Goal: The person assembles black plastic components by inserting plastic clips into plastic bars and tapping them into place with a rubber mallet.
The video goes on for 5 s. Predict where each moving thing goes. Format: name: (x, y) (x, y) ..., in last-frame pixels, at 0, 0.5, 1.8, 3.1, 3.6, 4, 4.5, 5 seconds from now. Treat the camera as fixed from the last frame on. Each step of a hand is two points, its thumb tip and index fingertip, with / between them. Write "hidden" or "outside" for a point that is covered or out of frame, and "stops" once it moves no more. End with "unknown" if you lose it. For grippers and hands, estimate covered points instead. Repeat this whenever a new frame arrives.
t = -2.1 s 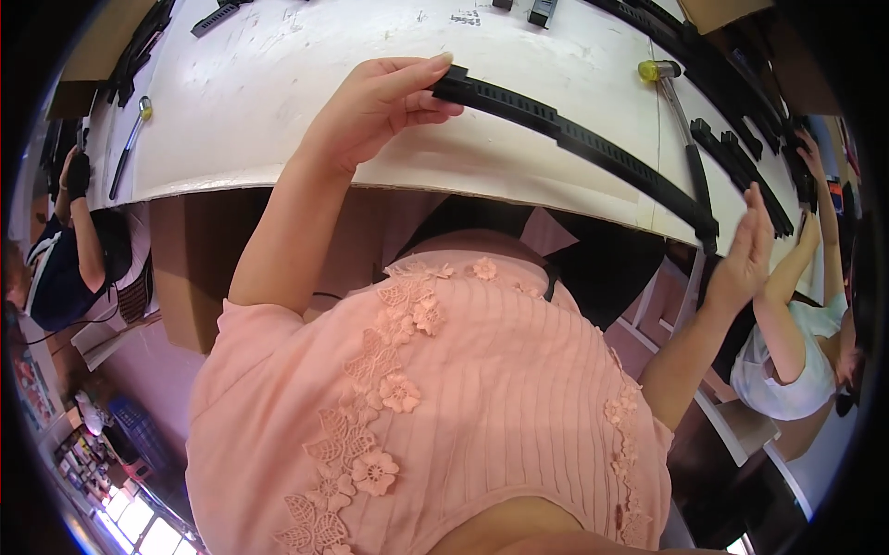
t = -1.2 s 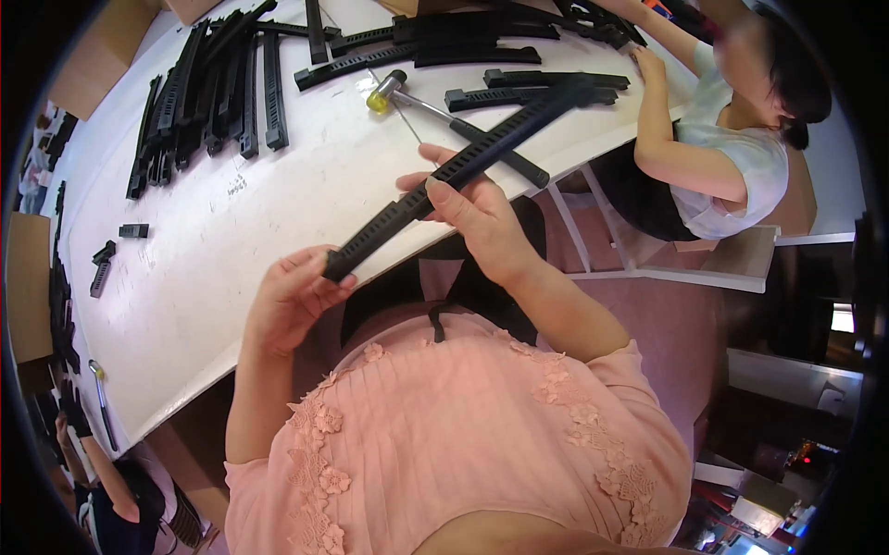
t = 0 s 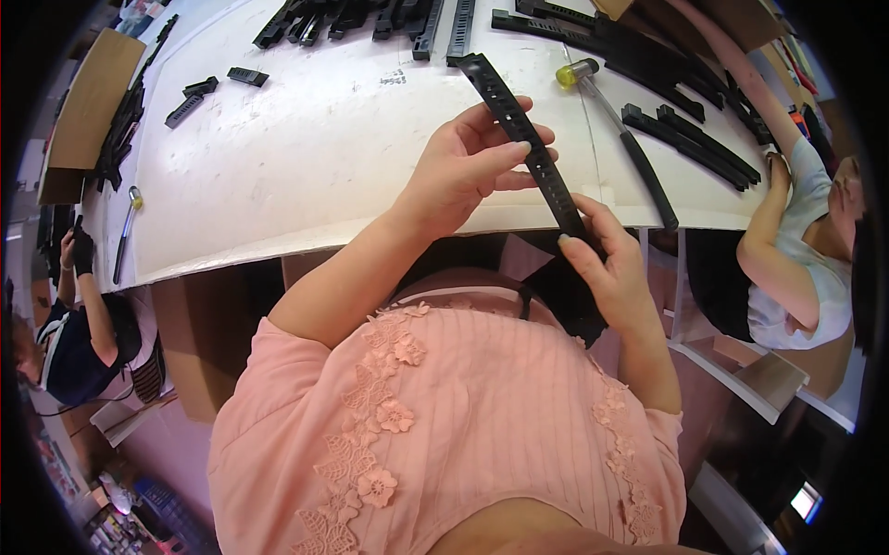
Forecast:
long black plastic bar: (546, 173) (495, 175) (558, 175) (444, 179) (464, 179) (498, 194) (506, 196) (514, 184)
left hand: (524, 144)/(530, 110) (489, 145)/(498, 99) (487, 177)/(487, 140) (484, 160)/(484, 137) (481, 151)/(482, 142) (496, 183)/(484, 142) (499, 180)/(492, 147) (502, 173)/(496, 147)
right hand: (565, 241)/(571, 203) (597, 235)/(597, 200) (560, 149)/(546, 138) (614, 242)/(600, 240) (622, 257)/(606, 242) (603, 274)/(609, 253) (595, 268)/(586, 253) (598, 269)/(564, 269)

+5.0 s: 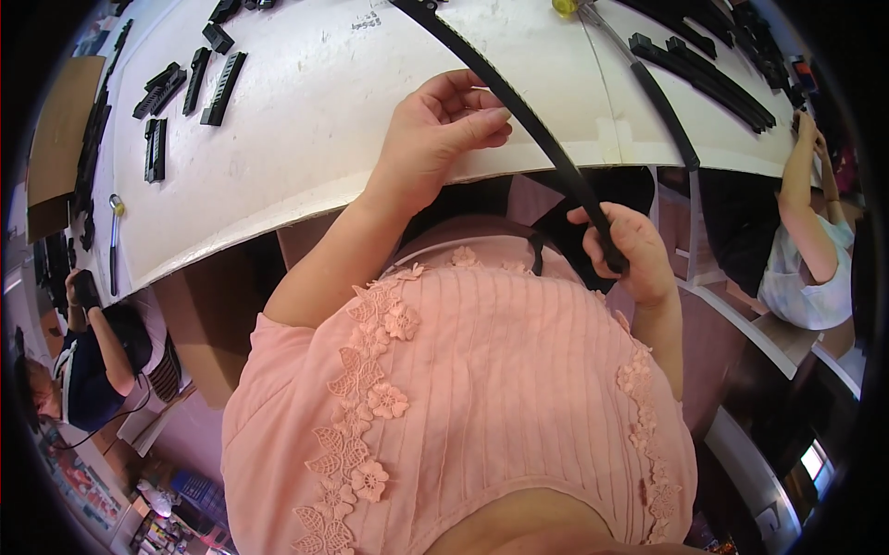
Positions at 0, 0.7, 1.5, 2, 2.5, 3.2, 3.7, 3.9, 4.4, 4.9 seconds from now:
long black plastic bar: (525, 117) (538, 134) (803, 124) (805, 141) (807, 143) (828, 159) stops
left hand: (502, 111)/(491, 82) (474, 81)/(506, 98) (467, 113)/(484, 94) (473, 118)/(489, 98) (475, 120)/(488, 100) (481, 136)/(497, 113) (488, 143)/(505, 120) (490, 145)/(507, 122) (493, 146)/(509, 121) (778, 161)/(804, 109)
right hand: (618, 213)/(580, 214) (618, 236)/(604, 228) (776, 138)/(768, 145) (781, 150)/(772, 152) (793, 157)/(779, 147) (640, 111)/(657, 94) (641, 109)/(658, 93) (643, 110)/(659, 96) (642, 107)/(658, 92) (630, 105)/(646, 93)

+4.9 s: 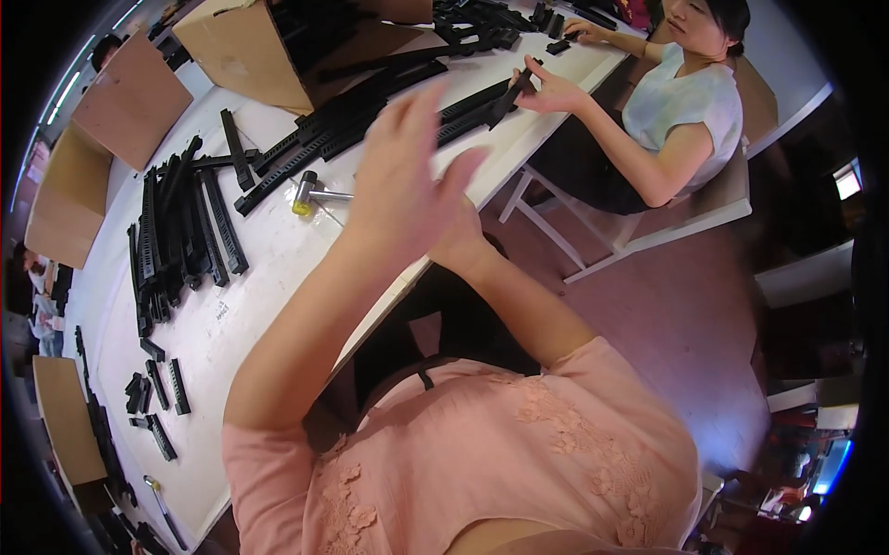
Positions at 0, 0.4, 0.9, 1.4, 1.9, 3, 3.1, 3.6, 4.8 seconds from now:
long black plastic bar: (511, 94) (480, 107) (290, 273) (299, 314) (296, 323) (266, 317) (265, 320) (265, 323) (161, 266)
yellow-tipped mallet with black handle: (342, 197) (342, 197) (342, 197) (342, 197) (342, 197) (355, 244) (340, 294) (324, 317) (321, 202)
left hand: (474, 152)/(444, 84) (442, 150)/(436, 130) (271, 366)/(261, 345) (275, 388)/(260, 364) (257, 387)/(239, 368) (258, 365)/(249, 355) (258, 364)/(248, 354) (261, 366)/(253, 359) (142, 337)/(138, 320)
right hand: (403, 219)/(405, 198) (399, 211)/(407, 203) (404, 211)/(406, 190) (383, 216)/(362, 191) (388, 231)/(372, 220) (423, 269)/(407, 240) (413, 308)/(387, 276) (400, 318)/(361, 300) (376, 227)/(353, 208)

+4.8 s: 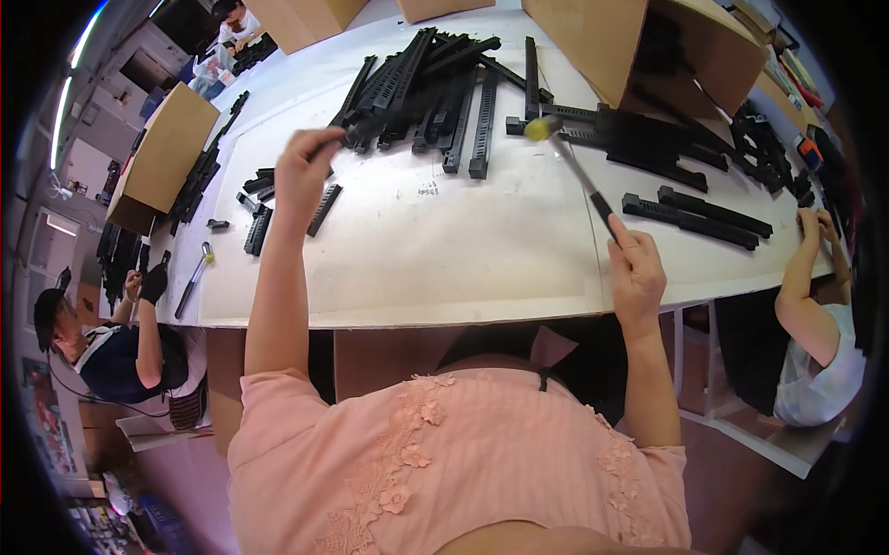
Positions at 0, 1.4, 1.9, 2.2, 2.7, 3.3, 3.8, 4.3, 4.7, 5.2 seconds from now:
yellow-tipped mallet with black handle: (593, 191) (581, 228) (627, 216) (665, 237) (549, 261) (522, 259) (596, 255) (681, 311) (731, 325) (678, 302)
long black plastic bar: (690, 223) (674, 194) (485, 186) (482, 216) (467, 220) (467, 216) (457, 144) (428, 53) hidden hidden
long black plastic bar: hidden hidden hidden hidden (702, 240) (702, 240) (702, 240) (702, 240) (702, 240) (625, 216)
left hand: (332, 148)/(341, 133) (611, 206)/(613, 200) (420, 237)/(422, 220) (415, 246)/(420, 230) (422, 247)/(418, 234) (422, 246)/(419, 233) (389, 213)/(387, 203) (398, 84)/(392, 75) (653, 234)/(668, 220) (554, 214)/(562, 213)
right hand: (611, 247)/(610, 218) (598, 249)/(586, 233) (639, 270)/(640, 236) (664, 298)/(677, 262) (577, 328)/(574, 289) (560, 314)/(543, 276) (608, 319)/(614, 278) (670, 368)/(688, 335) (705, 376)/(727, 350) (668, 359)/(684, 328)

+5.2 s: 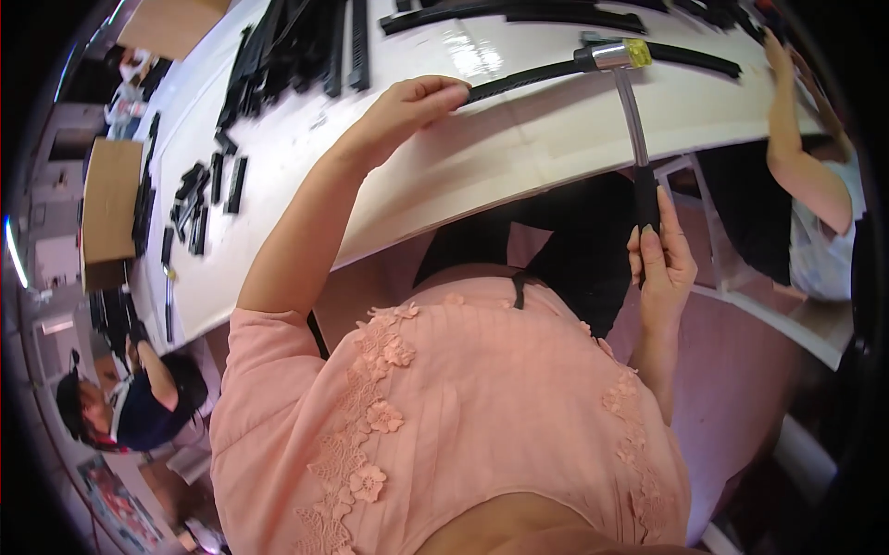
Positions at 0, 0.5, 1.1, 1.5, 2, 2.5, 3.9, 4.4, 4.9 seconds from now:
yellow-tipped mallet with black handle: (642, 160) (481, 152) (494, 122) (453, 151) (598, 139) (692, 172) (488, 129) (472, 106) (558, 61)
long black plastic bar: (674, 54) (674, 54) (674, 54) (674, 54) (674, 54) (674, 54) (410, 93) (401, 91) (380, 64)
long black plastic bar: (542, 74) (411, 106) (406, 110) (411, 94) outside outside hidden hidden hidden
left hand: (453, 96)/(467, 93) (354, 163)/(353, 144) (357, 162)/(356, 144) (353, 158)/(353, 143) (243, 57)/(242, 52) (298, 3)/outside (355, 141)/(350, 127) (362, 143)/(359, 129) (331, 134)/(333, 128)
right hand: (646, 231)/(658, 190) (529, 209)/(515, 169) (532, 199)/(509, 154) (510, 200)/(485, 161) (614, 208)/(618, 165) (682, 239)/(699, 203) (538, 193)/(525, 147) (520, 179)/(490, 133) (579, 134)/(583, 89)

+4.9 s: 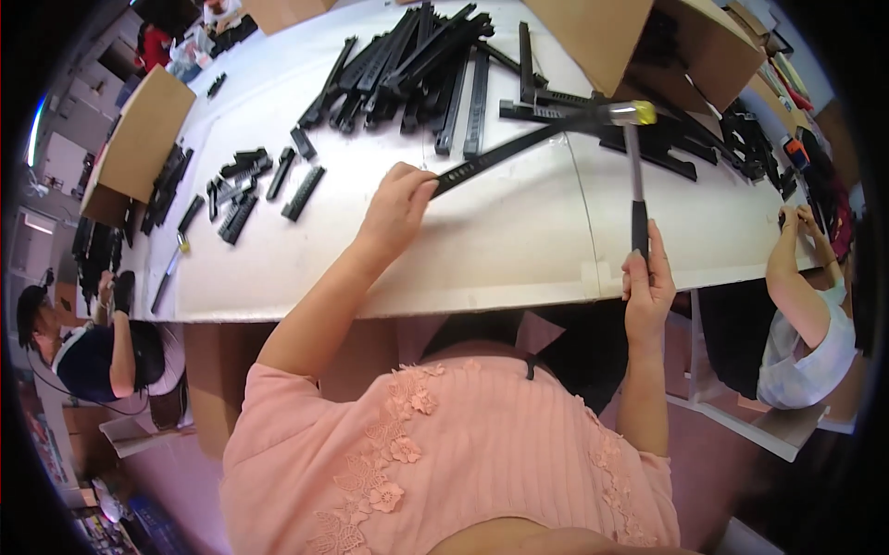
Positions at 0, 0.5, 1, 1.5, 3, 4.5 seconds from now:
yellow-tipped mallet with black handle: (638, 197) (636, 188) (692, 216) (690, 210) (580, 211) (643, 183)
long black plastic bar: (511, 147) (403, 29) hidden hidden hidden hidden
long black plastic bar: hidden hidden (678, 205) (644, 200) (516, 179) hidden
left hand: (432, 185)/(433, 180) (364, 56)/(361, 63) (614, 150)/(622, 140) (554, 176)/(550, 163) (452, 206)/(447, 195) (312, 176)/(315, 169)
right hand: (634, 259)/(647, 224) (627, 249)/(643, 215) (670, 262)/(684, 234) (671, 258)/(683, 228) (605, 266)/(603, 229) (657, 230)/(657, 200)

